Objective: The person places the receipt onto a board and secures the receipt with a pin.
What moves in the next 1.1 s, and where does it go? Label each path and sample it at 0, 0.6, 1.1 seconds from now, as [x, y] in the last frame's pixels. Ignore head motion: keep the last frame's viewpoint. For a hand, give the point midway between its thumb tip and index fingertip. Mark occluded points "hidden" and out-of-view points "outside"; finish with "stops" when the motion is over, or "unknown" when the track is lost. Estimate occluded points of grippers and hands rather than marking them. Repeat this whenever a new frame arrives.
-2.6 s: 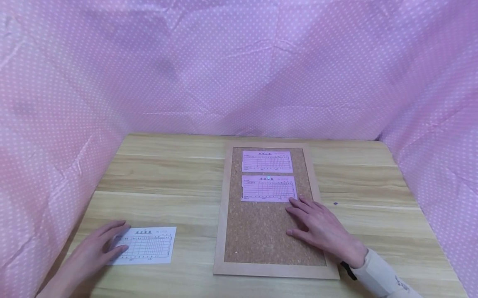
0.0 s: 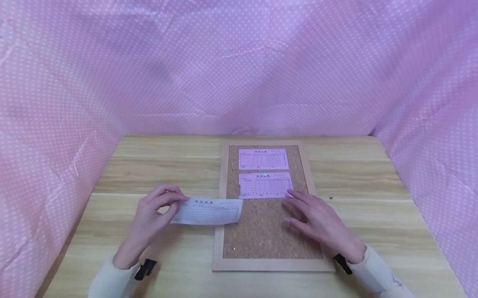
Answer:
white paper receipt: [206, 211] [241, 205] hidden
left hand: [178, 204] [212, 193] unknown

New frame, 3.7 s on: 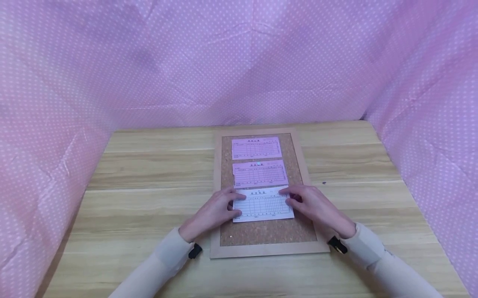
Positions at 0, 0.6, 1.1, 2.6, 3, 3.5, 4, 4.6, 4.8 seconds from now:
right hand: [284, 199] [284, 199] [283, 199] [323, 171] [324, 176] [322, 183] [323, 184] stops

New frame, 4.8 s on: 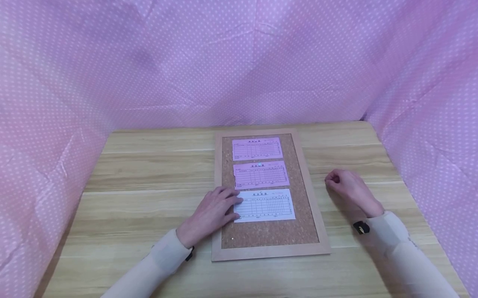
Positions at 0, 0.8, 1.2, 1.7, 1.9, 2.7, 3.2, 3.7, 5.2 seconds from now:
small blue pushpin: hidden hidden [324, 180] [312, 179] [306, 179] [285, 183] [275, 184] [269, 185] [263, 190]
right hand: [327, 183] [326, 181] [325, 180] [313, 180] [307, 179] [286, 184] [275, 185] [269, 186] [263, 190]

